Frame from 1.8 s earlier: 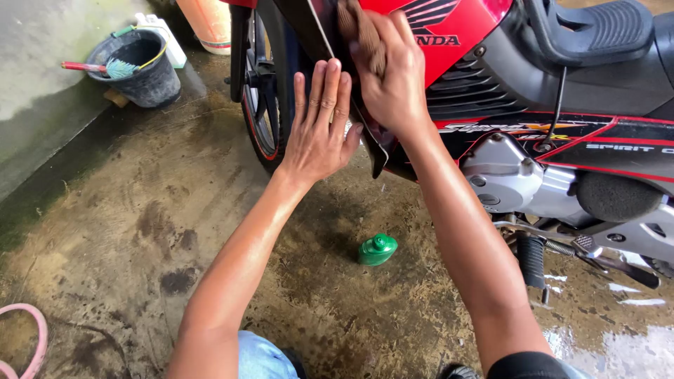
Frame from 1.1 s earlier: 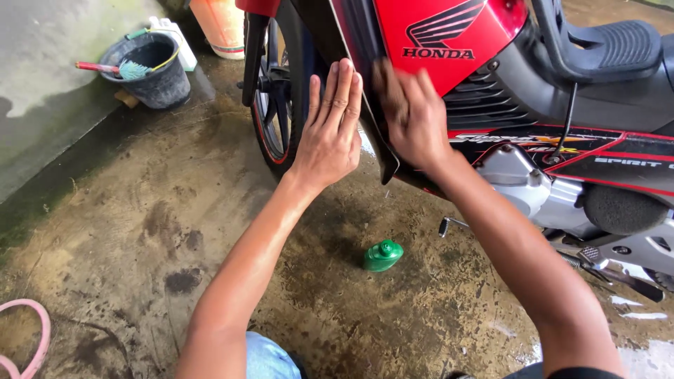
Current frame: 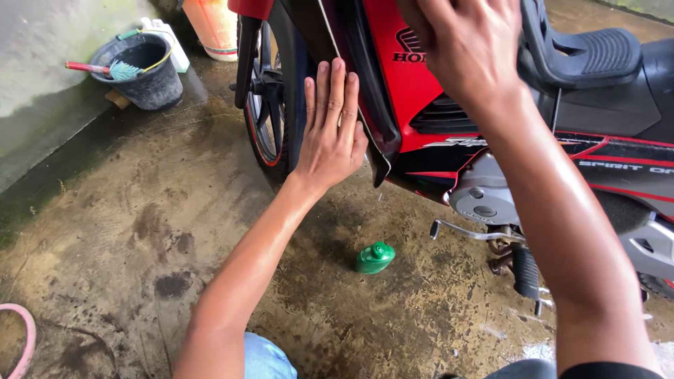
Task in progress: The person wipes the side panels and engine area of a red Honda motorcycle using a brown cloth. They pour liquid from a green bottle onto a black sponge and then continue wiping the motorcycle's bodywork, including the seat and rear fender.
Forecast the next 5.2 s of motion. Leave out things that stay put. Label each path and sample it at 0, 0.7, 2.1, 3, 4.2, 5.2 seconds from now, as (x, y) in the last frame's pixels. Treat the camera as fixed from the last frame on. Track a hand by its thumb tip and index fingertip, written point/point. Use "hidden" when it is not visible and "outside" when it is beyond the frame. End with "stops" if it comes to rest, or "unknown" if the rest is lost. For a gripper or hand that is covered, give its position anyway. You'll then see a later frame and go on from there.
brown cloth: (413, 21) (470, 101) (410, 167) (441, 180) (471, 150) (446, 126)
left hand: (356, 120)/(354, 76) (370, 134)/(381, 98) (379, 170)/(401, 144) (420, 189)/(434, 160) (463, 178)/(471, 151) (469, 146)/(455, 117)
right hand: (418, 19)/(411, 9) (438, 152)/(421, 123) (405, 193)/(394, 187) (447, 179)/(440, 168) (590, 130)/(603, 114) (657, 174)/(666, 165)

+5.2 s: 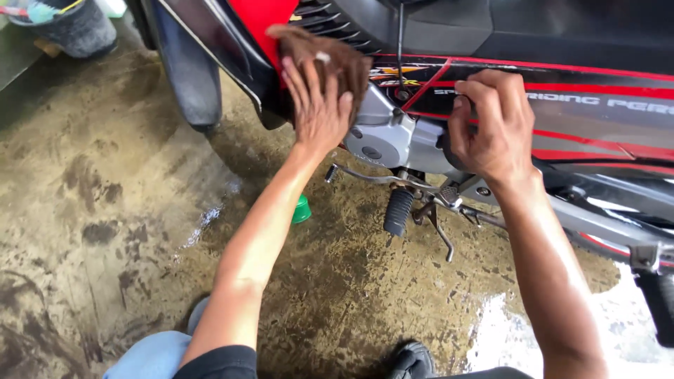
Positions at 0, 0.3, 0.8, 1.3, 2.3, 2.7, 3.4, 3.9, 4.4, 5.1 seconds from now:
brown cloth: (324, 72) (335, 69) (309, 107) (311, 132) (320, 137) (295, 111) (350, 98) (358, 69) (355, 51) (357, 85)
left hand: (351, 93)/(332, 62) (354, 103)/(342, 70) (350, 123)/(332, 108) (310, 120)/(322, 126) (299, 127)/(317, 120) (324, 112)/(299, 115) (384, 135)/(367, 97) (383, 102)/(376, 67) (377, 83)/(378, 63) (376, 119)/(373, 91)
right hand: (464, 98)/(459, 85) (430, 117)/(424, 109) (375, 121)/(368, 95) (355, 106)/(339, 59) (373, 98)/(349, 64) (367, 94)/(355, 62) (433, 66)/(404, 27) (428, 69)/(414, 37) (424, 75)/(414, 43) (435, 83)/(424, 48)

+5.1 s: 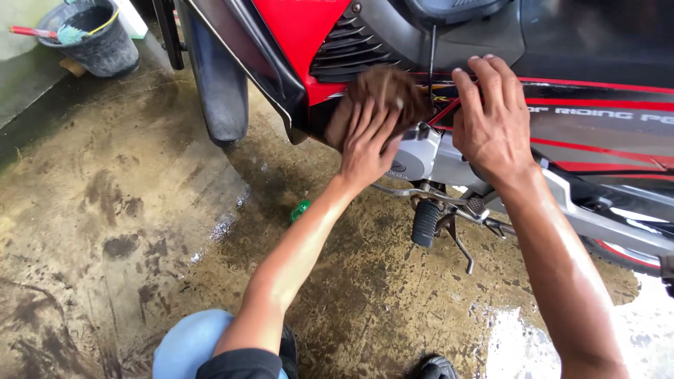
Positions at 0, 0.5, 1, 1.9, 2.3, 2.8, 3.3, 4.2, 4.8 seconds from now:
brown cloth: (379, 103) (440, 48) (416, 105) (417, 132) (390, 128) (416, 133) (458, 148) (456, 95) (453, 33)
round black sponge: (471, 160) (471, 160) (471, 160) (471, 160) (471, 160) (511, 171) (537, 177) (510, 155) (499, 75)
left hand: (397, 135)/(396, 108) (424, 93)/(425, 59) (418, 133)/(435, 117) (420, 158)/(442, 144) (389, 156)/(410, 141) (413, 159)/(433, 154) (446, 173)/(476, 167) (449, 7)/(444, 22) (444, 31)/outside
right hand: (465, 102)/(456, 69) (473, 99)/(482, 58) (497, 101)/(497, 68) (481, 165)/(488, 145) (478, 164)/(470, 145) (525, 181)/(519, 165) (544, 184)/(556, 173) (524, 161)/(528, 141) (521, 83)/(536, 63)

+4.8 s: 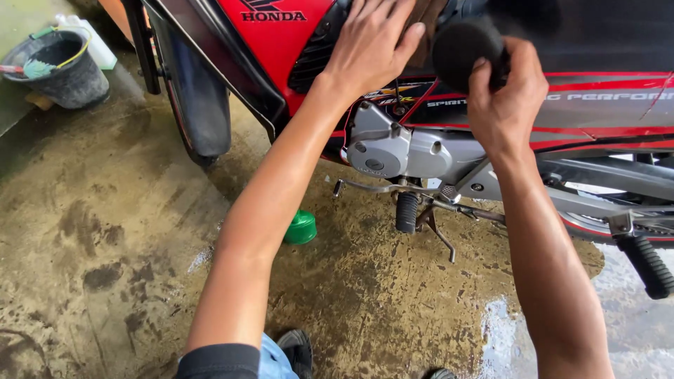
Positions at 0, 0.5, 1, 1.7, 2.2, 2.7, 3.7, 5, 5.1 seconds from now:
brown cloth: (423, 26) (382, 21) stops
round black sponge: (468, 55) (416, 98) (331, 206) (324, 229) (312, 222) (312, 213) (316, 205) (324, 200) (325, 201)
green plastic bottle: (300, 226) (300, 226) (300, 226) (295, 220) (242, 191) (256, 181) (259, 178) (240, 189) (247, 198)
left hand: (415, 26)/outside (333, 116)/(338, 98) (290, 187)/(281, 200) (290, 204)/(299, 216) (264, 186)/(230, 190) (295, 192)/(269, 175) (298, 191)/(276, 166) (253, 181)/(245, 181) (253, 186)/(253, 194)
right hand: (488, 63)/(498, 44) (428, 113)/(417, 95) (337, 226)/(327, 214) (306, 225)/(314, 218) (308, 219)/(307, 210) (308, 210)/(304, 202) (313, 203)/(305, 195) (326, 197)/(322, 195) (327, 197)/(324, 197)

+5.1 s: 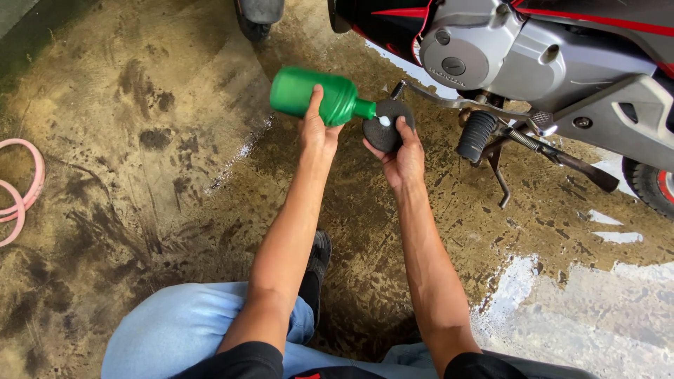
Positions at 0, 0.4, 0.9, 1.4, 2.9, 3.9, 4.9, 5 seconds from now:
round black sponge: (389, 125) (404, 140) (397, 139) (415, 103) outside hidden outside outside
green plastic bottle: (316, 96) (368, 135) (368, 154) (383, 150) stops
left hand: (320, 87)/(316, 98) (357, 121)/(361, 137) (369, 135)/(368, 144) (388, 58)/(393, 72) outside outside (593, 2)/outside outside
right hand: (402, 117)/(397, 117) (416, 129)/(412, 130) (415, 128)/(408, 124) (442, 99)/(429, 94) outside outside outside outside

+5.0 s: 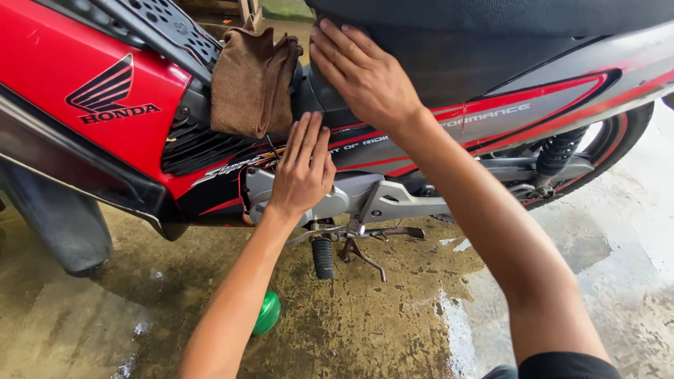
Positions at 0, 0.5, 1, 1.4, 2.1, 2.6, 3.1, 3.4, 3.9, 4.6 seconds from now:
round black sponge: (332, 29) (429, 73) (312, 67) (350, 102) (324, 101) (427, 107) (342, 145) (334, 160) (337, 162) (525, 75)
left hand: (325, 151)/(325, 127) (276, 128)/(277, 90) (266, 131)/(271, 94) (256, 127)/(266, 95) (276, 136)/(285, 101) (314, 153)/(288, 101) (309, 184)/(303, 111) (298, 183)/(298, 115) (304, 181)/(299, 115) (321, 164)/(296, 105)
right hand: (334, 79)/(312, 41) (419, 97)/(403, 70) (303, 106)/(303, 82) (342, 135)/(328, 105) (325, 131)/(310, 96) (430, 128)/(409, 105) (350, 174)/(328, 151) (355, 185)/(323, 173) (357, 186)/(326, 170) (493, 107)/(499, 69)

